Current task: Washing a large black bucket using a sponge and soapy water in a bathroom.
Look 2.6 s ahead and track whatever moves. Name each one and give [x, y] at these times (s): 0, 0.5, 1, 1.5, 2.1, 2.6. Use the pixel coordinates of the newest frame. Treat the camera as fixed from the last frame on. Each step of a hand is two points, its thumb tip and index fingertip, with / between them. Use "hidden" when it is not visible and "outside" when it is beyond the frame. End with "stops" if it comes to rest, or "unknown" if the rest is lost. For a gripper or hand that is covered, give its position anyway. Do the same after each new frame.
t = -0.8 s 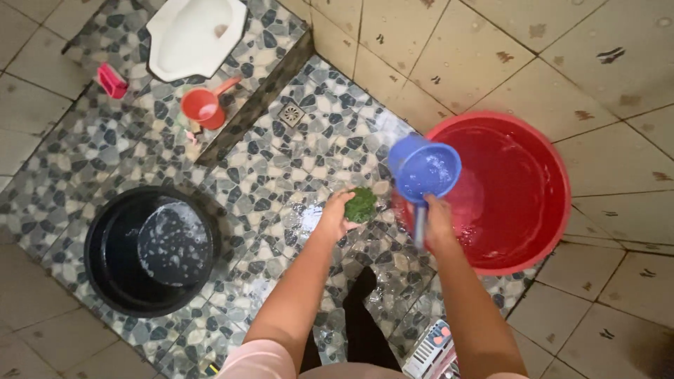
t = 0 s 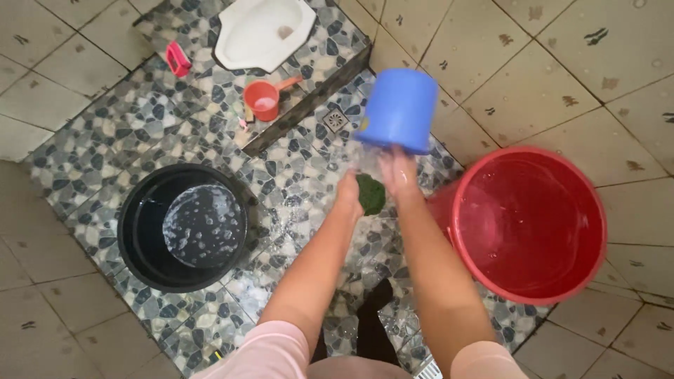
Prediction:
blue plastic water dipper: [398, 112] [370, 137] [311, 127] [357, 117] [363, 91] [336, 94]
green scouring sponge: [370, 194] [344, 180] [336, 163] [328, 147] [311, 120] [301, 82]
left hand: [354, 167]/[364, 170] [330, 167]/[336, 158] [290, 162]/[296, 168] [327, 152]/[322, 137] [311, 117]/[303, 110] [296, 113]/[289, 105]
right hand: [393, 141]/[391, 138] [360, 157]/[347, 159] [310, 154]/[297, 162] [348, 137]/[335, 142] [352, 110]/[364, 113] [331, 110]/[337, 115]

